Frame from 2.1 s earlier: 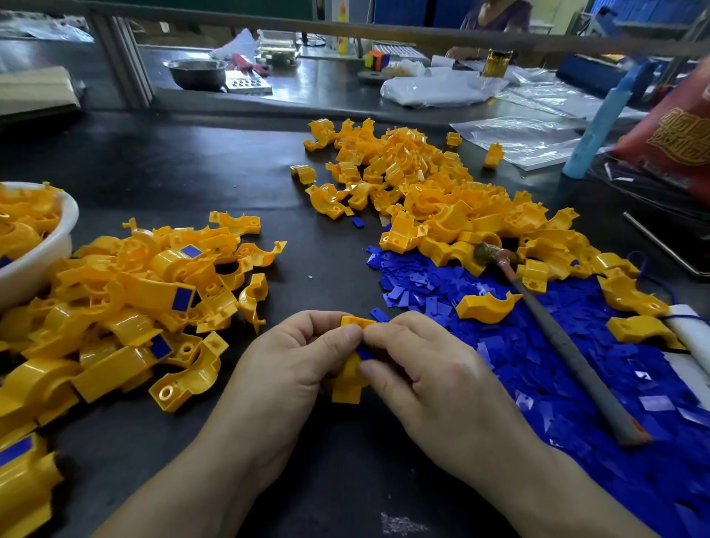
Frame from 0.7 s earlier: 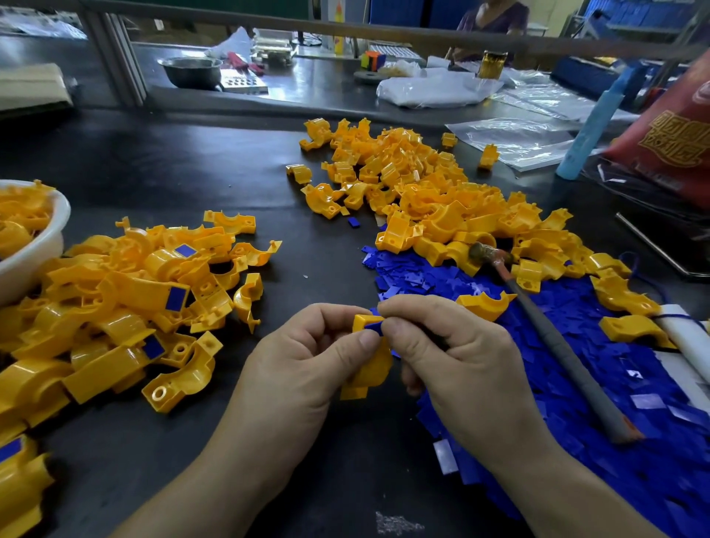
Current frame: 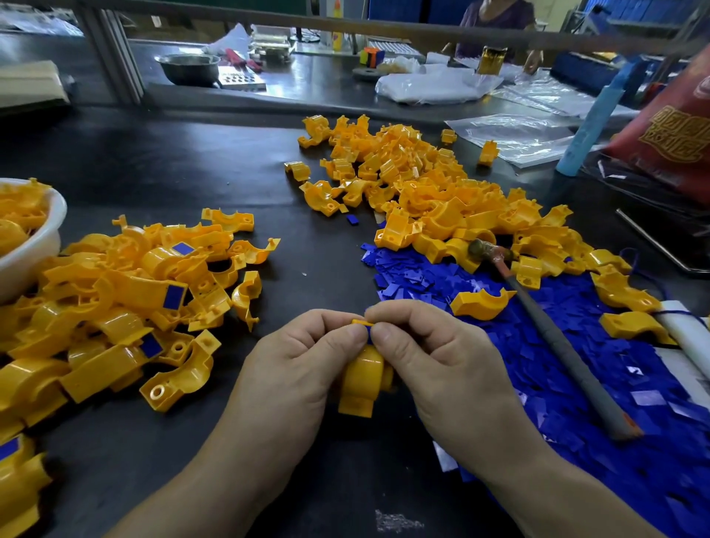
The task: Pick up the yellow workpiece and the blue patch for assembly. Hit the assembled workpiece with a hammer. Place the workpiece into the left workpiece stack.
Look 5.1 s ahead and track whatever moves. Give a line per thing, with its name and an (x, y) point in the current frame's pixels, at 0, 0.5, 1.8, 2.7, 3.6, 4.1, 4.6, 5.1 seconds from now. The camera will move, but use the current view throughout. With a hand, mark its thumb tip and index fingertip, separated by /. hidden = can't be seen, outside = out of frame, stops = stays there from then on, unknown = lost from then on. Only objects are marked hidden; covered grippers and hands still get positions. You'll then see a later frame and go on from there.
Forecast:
small hammer with grey handle: (549, 331) (549, 331) (435, 352) (426, 365) (560, 327) stops
yellow plastic workpiece: (364, 372) (330, 363) (322, 341) (323, 341) (167, 247) stops
yellow plastic workpiece: (481, 304) (481, 304) (481, 304) (481, 304) (481, 304) (458, 279) (391, 341) (385, 364)
small blue patch: (368, 331) (340, 347) (335, 329) (335, 330) (143, 251) stops
left hand: (358, 334)/(374, 320) (331, 321)/(333, 314) (343, 347)/(316, 310) (340, 345)/(313, 312) (147, 230)/(238, 238) (328, 295)/(340, 290) (386, 363)/(390, 305) (407, 385)/(401, 347)
right hand: (373, 327)/(360, 310) (479, 305)/(480, 271) (469, 390)/(458, 353) (448, 409)/(432, 361) (485, 306)/(477, 261) (453, 278)/(450, 264) (390, 349)/(369, 334) (418, 332)/(403, 294)

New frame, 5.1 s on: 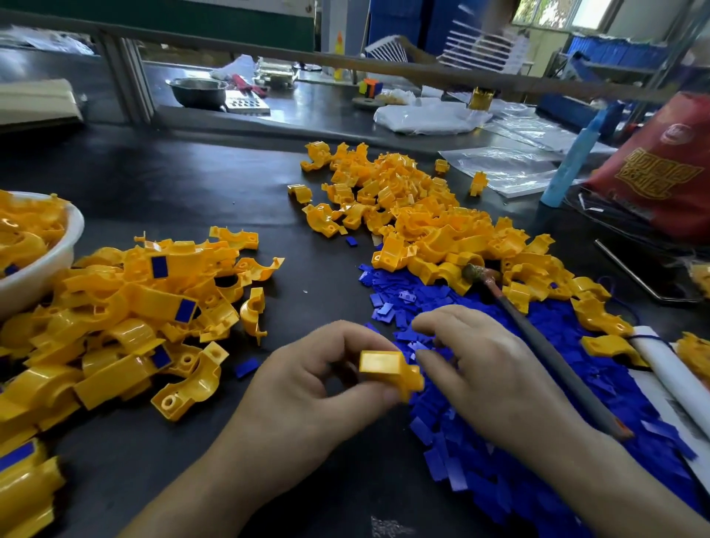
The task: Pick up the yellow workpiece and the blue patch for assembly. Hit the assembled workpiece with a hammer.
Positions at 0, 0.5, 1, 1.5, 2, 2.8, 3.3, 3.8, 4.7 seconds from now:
small hammer with grey handle: (540, 347) (540, 347) (540, 347) (540, 347) (540, 347) (540, 347) (540, 347) (545, 336) (417, 393)
yellow plastic workpiece: (388, 372) (379, 369) (371, 366) (364, 365) (368, 372) (366, 381) (320, 354) stops
small blue patch: (246, 367) (291, 358) (333, 350) (373, 342) (373, 340) (371, 347) (331, 343) stops

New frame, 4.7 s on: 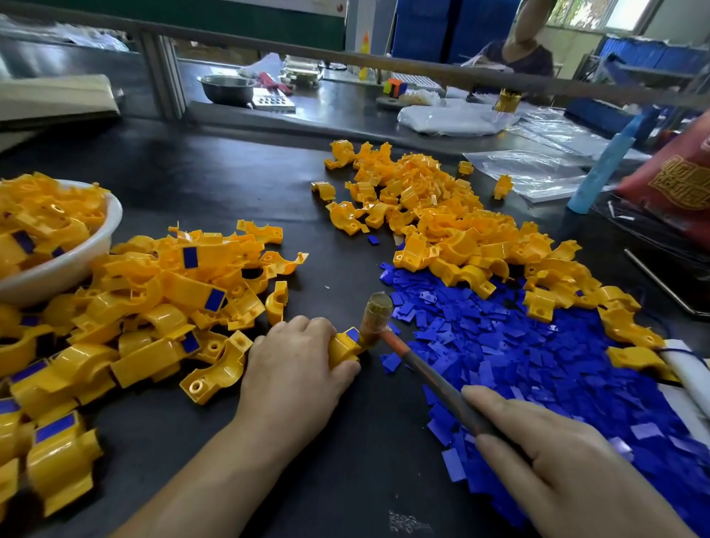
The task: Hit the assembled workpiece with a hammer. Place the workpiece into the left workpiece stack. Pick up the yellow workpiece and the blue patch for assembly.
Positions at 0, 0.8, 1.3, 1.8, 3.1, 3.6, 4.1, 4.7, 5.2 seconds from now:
small hammer with grey handle: (444, 390) (531, 342) (569, 380) stops
yellow plastic workpiece: (344, 347) (336, 283) (261, 269) (188, 256) stops
yellow plastic workpiece: hidden hidden hidden (452, 259) (414, 338) (386, 335) (358, 318) (387, 338) (401, 345)
small blue patch: (354, 335) (340, 269) hidden hidden hidden hidden hidden hidden hidden
small blue patch: hidden hidden hidden hidden hidden hidden hidden (412, 323) (423, 338)
left hand: (365, 348)/(340, 324) (342, 291)/(331, 292) (175, 238)/(255, 244) (255, 245)/(312, 262) (397, 376)/(415, 348) (409, 348)/(411, 348) (369, 338)/(384, 336) (397, 357)/(414, 358) (412, 371)/(424, 362)
right hand: (471, 419)/(460, 365) (547, 381)/(527, 337) (551, 353)/(550, 321) (453, 269)/(449, 246) (434, 328)/(406, 330) (420, 339)/(405, 320) (451, 332)/(452, 334) (419, 314)/(406, 321) (430, 321)/(421, 316)

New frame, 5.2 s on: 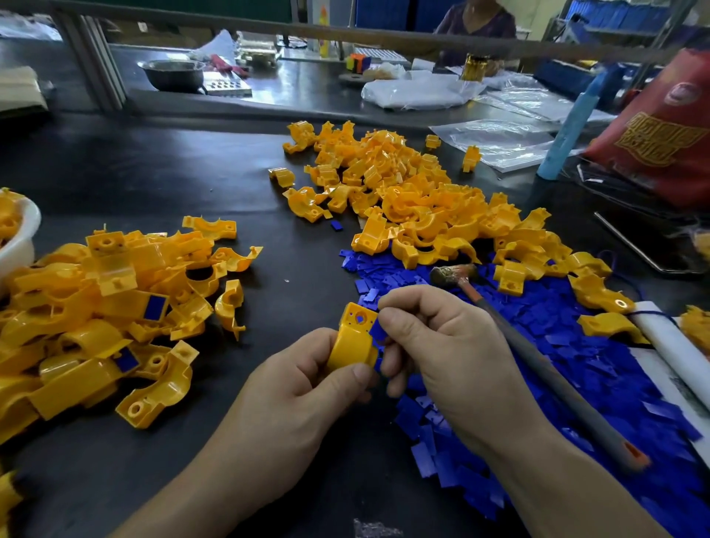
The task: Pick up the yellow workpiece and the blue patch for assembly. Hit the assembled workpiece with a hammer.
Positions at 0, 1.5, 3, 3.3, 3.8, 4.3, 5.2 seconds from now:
small hammer with grey handle: (536, 363) (536, 363) (536, 363) (536, 363) (536, 363) (511, 335) (394, 383)
yellow plastic workpiece: (353, 342) (356, 375) (343, 391) (335, 390) (329, 385) (294, 359) (296, 347)
small blue patch: (377, 331) (360, 338) hidden (347, 347) (342, 352) (304, 342) (307, 333)
left hand: (365, 370)/(379, 357) (345, 348)/(355, 338) (341, 352)/(351, 332) (334, 345)/(343, 327) (330, 335)/(334, 327) (333, 363)/(288, 324) (318, 349)/(294, 316)
right hand: (385, 311)/(373, 307) (368, 319)/(350, 314) (345, 343)/(331, 329) (341, 349)/(324, 328) (361, 335)/(349, 307) (498, 363)/(505, 317) (398, 409)/(382, 350)

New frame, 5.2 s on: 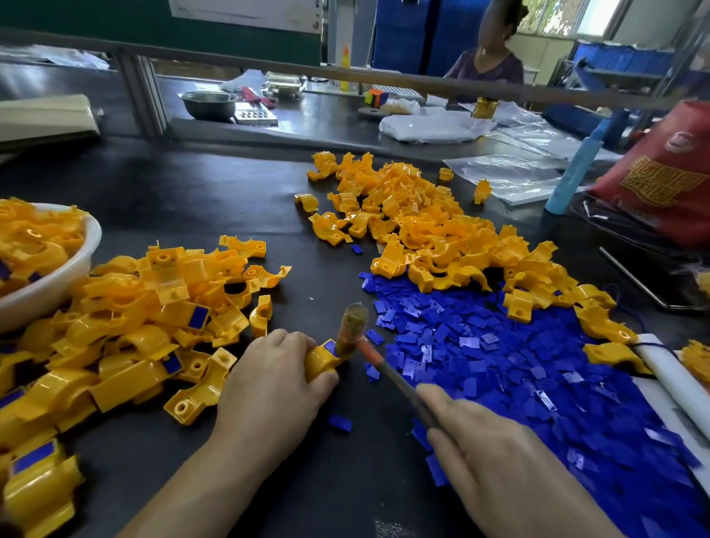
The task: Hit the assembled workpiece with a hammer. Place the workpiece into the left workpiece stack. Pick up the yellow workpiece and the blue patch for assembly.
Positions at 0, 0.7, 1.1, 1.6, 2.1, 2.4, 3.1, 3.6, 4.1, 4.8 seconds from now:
small hammer with grey handle: (413, 396) (413, 383) (503, 338) (531, 372) stops
yellow plastic workpiece: (322, 359) (324, 358) (271, 274) hidden hidden hidden hidden hidden hidden hidden
yellow plastic workpiece: hidden hidden hidden hidden hidden (505, 278) (443, 352) (437, 304) (383, 371) (322, 350)
bunch of yellow workpieces: hidden hidden (541, 284) (541, 284) (518, 292) (515, 290) (437, 330) (485, 356) stops
small blue patch: (341, 423) (341, 423) (341, 423) (341, 423) (341, 423) (341, 423) (358, 407) (364, 402) (371, 396) hidden
left hand: (342, 362)/(320, 331) (342, 360)/(318, 329) (248, 267)/(276, 288) (183, 267)/(242, 272) (255, 284)/(294, 285) (280, 297)/(313, 298) (372, 392)/(369, 379) (380, 377)/(384, 331) (377, 340)/(381, 352) (322, 315)/(329, 314)
right hand: (419, 416)/(406, 363) (422, 414)/(404, 362) (512, 356)/(511, 307) (457, 320)/(459, 289) (483, 273)/(508, 250) (490, 291)/(499, 265) (419, 358)/(420, 326) (430, 313)/(424, 315) (394, 354)/(373, 352) (350, 388)/(348, 357)

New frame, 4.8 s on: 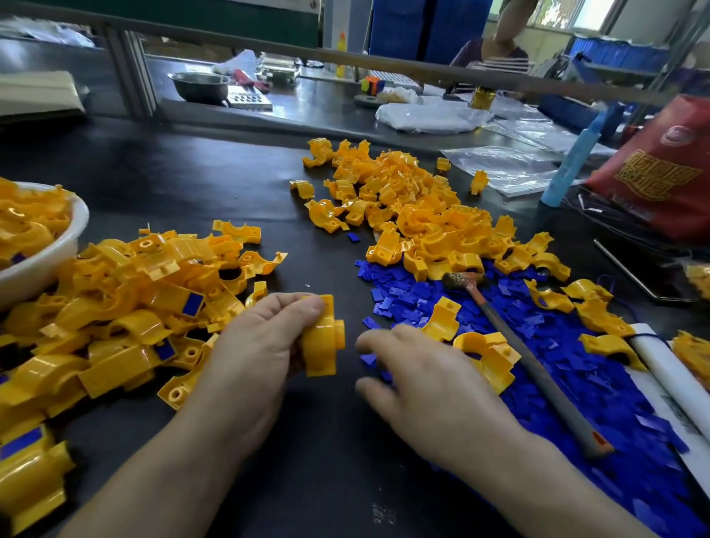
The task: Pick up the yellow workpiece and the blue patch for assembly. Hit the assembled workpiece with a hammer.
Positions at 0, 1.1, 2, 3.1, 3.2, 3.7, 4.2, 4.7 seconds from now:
small hammer with grey handle: (525, 357) (525, 357) (525, 357) (525, 357) (525, 357) (524, 350) (452, 361) (420, 397)
yellow plastic workpiece: (321, 336) (364, 363) (371, 369) (329, 360) (327, 360) (325, 355) (325, 348) (322, 349)
small blue patch: hidden (381, 335) (370, 334) (340, 342) (336, 349) (335, 344) (335, 337) (331, 336)
left hand: (321, 300)/(327, 300) (379, 356)/(363, 326) (370, 346)/(374, 332) (327, 328)/(340, 322) (329, 325)/(332, 312) (346, 357)/(320, 323) (345, 348)/(318, 319) (344, 347)/(320, 321)
right hand: (348, 374)/(347, 343) (391, 327)/(385, 319) (376, 338)/(373, 318) (444, 321)/(433, 283) (492, 322)/(486, 297) (535, 368)/(533, 335) (490, 403)/(473, 379) (458, 423)/(446, 364)

